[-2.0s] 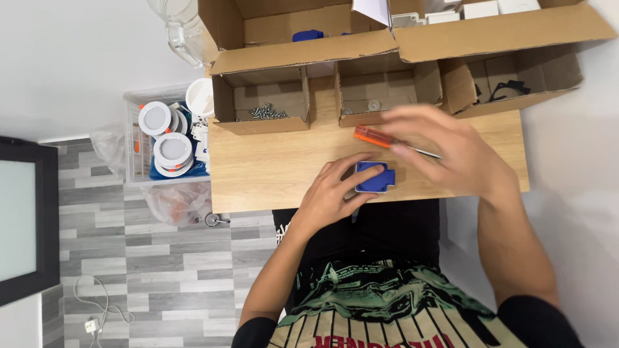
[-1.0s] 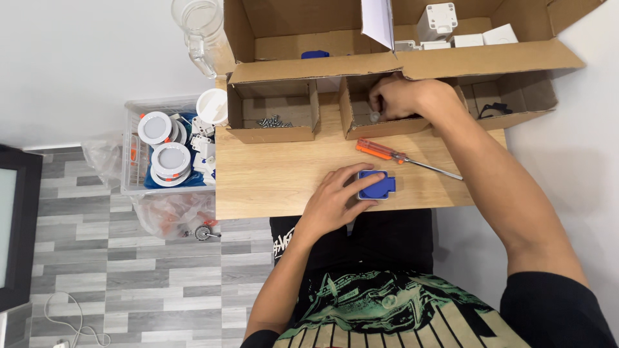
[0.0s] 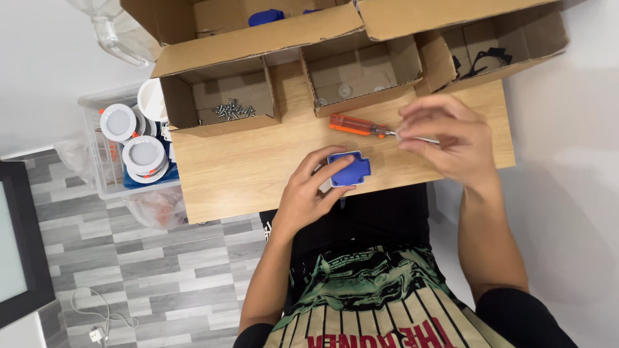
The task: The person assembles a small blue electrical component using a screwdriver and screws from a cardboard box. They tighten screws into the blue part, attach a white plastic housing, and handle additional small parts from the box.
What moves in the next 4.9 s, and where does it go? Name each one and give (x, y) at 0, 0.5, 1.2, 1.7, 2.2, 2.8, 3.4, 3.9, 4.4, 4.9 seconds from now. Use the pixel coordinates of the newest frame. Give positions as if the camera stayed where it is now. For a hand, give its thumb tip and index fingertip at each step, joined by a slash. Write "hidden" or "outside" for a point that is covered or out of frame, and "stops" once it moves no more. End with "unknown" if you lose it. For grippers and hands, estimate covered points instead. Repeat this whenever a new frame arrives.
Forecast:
orange-handled screwdriver: (377, 130) (377, 130) (377, 130) (377, 130) (377, 130) (377, 130) (375, 131) (367, 98) (257, 96) (310, 72)
blue socket with white housing: (348, 169) (346, 167) (347, 175) (351, 183) (357, 192) (341, 195) (333, 186) (332, 187) (330, 186) (330, 176)
small translucent round plug: (399, 135) (376, 160) (372, 171) (371, 170) hidden hidden hidden hidden hidden hidden
left hand: (357, 190)/(357, 161) (354, 188)/(349, 157) (352, 191)/(352, 170) (353, 193)/(355, 192) (351, 218)/(373, 218) (343, 206)/(352, 211) (345, 204)/(335, 176) (348, 207)/(336, 178) (342, 203)/(333, 173) (343, 197)/(325, 165)
right hand: (398, 152)/(402, 137) (377, 173)/(376, 167) (372, 181)/(373, 174) (372, 179)/(374, 171) (382, 166)/(381, 190) (371, 177)/(366, 194) (362, 143)/(358, 129) (406, 124)/(471, 74) (277, 107)/(277, 85) (335, 83)/(368, 62)

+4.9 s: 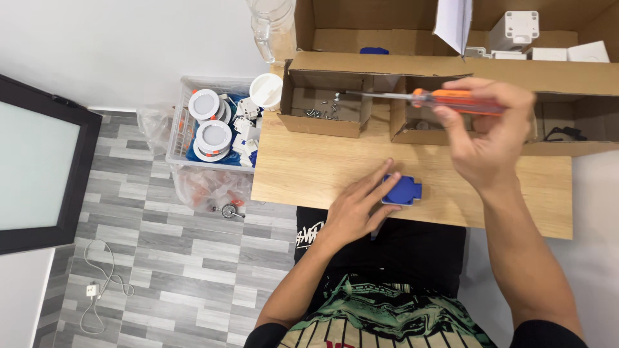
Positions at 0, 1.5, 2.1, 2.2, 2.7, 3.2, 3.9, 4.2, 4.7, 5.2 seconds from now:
orange-handled screwdriver: (422, 98) (492, 152) (490, 160) (490, 162) (517, 171) (507, 155) (474, 148) (474, 146) (475, 146) (479, 144)
small silver screw: (337, 96) (354, 141) (360, 142) (360, 143) (385, 170) (446, 179) (440, 178) (435, 179) (437, 181) (440, 184)
left hand: (402, 214)/(399, 179) (350, 148)/(348, 143) (358, 154)/(355, 146) (358, 154)/(356, 148) (379, 179)/(378, 174) (419, 215)/(417, 172) (417, 216)/(416, 179) stops
right hand: (441, 110)/(482, 98) (536, 169)/(588, 158) (531, 181)/(593, 174) (533, 183)/(592, 177) (573, 189)/outside (518, 157)/(590, 103) (445, 148)/(493, 99) (426, 168)/(489, 122) (461, 158)/(499, 120) (472, 158)/(481, 95)

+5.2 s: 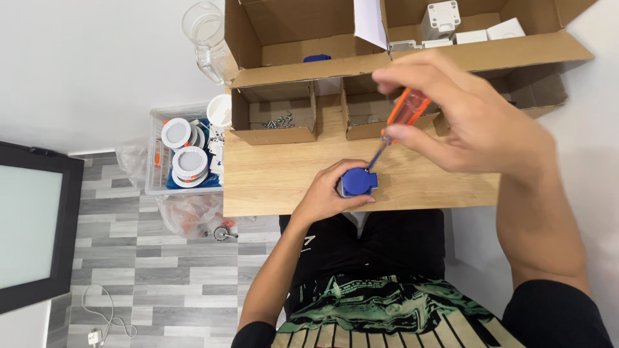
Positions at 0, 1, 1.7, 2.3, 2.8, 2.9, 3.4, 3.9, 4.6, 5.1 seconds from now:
orange-handled screwdriver: (395, 128) (388, 155) (384, 144) (384, 140) (381, 149) (381, 147) (387, 140) (384, 149) (378, 143) (378, 151)
right hand: (392, 142)/(383, 84) (416, 161)/(372, 137) (378, 153)/(369, 109) (362, 154)/(376, 111) (394, 155)/(359, 115) (391, 155)/(365, 115) (350, 161)/(379, 118) (391, 157)/(362, 119) (393, 139)/(356, 112) (365, 171)/(385, 133)

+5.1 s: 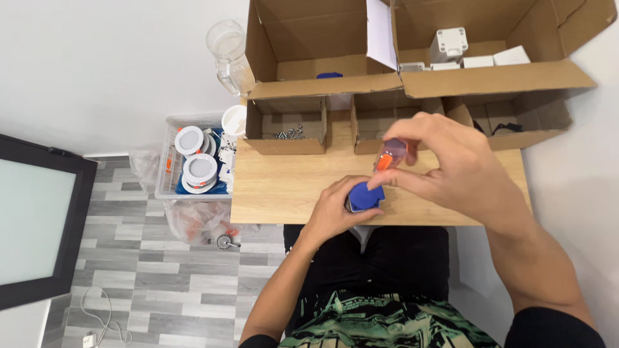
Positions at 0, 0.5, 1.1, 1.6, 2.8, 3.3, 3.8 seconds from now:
orange-handled screwdriver: (384, 165) (406, 157) (473, 121) (381, 68) (304, 100) (311, 102) (324, 85)
left hand: (384, 219)/(375, 188) (386, 219)/(375, 187) (327, 248)/(337, 232) (246, 240)/(259, 245) unknown
right hand: (371, 184)/(391, 148) (390, 176)/(424, 138) (554, 93)/(586, 42) (418, 67)/(457, 22) (315, 112)/(309, 97) (320, 114)/(315, 97) (350, 95)/(347, 66)

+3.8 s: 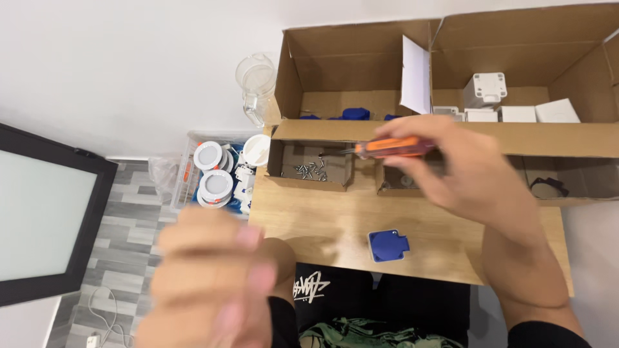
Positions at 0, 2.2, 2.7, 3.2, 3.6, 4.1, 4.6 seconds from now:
orange-handled screwdriver: (366, 150) (543, 137) (532, 153) (516, 176) (498, 202) (456, 197) (464, 181)
blue socket with white housing: (388, 246) (388, 246) (388, 246) (393, 241) (403, 223) stops
small silver screw: (321, 155) (344, 124) (371, 150) (404, 180) (435, 209) (423, 206) (429, 206)
left hand: (242, 325)/(245, 307) (357, 139)/(346, 126) (419, 270)/(447, 203) (392, 274)/(414, 238) (419, 253)/(418, 212) stops
right hand: (393, 163)/(393, 134) (578, 127)/(553, 134) unknown

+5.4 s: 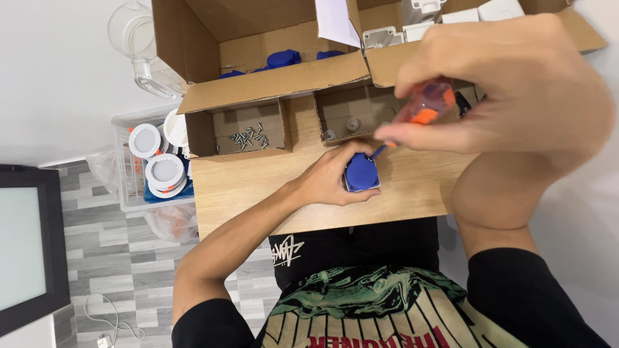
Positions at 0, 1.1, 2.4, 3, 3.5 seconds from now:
orange-handled screwdriver: (404, 121) (399, 130) (399, 145) (413, 139) (401, 144)
right hand: (378, 135)/(411, 108) (398, 157)/(387, 109) (388, 152)/(399, 137) (458, 144)/(404, 162) (372, 164)/(410, 139)

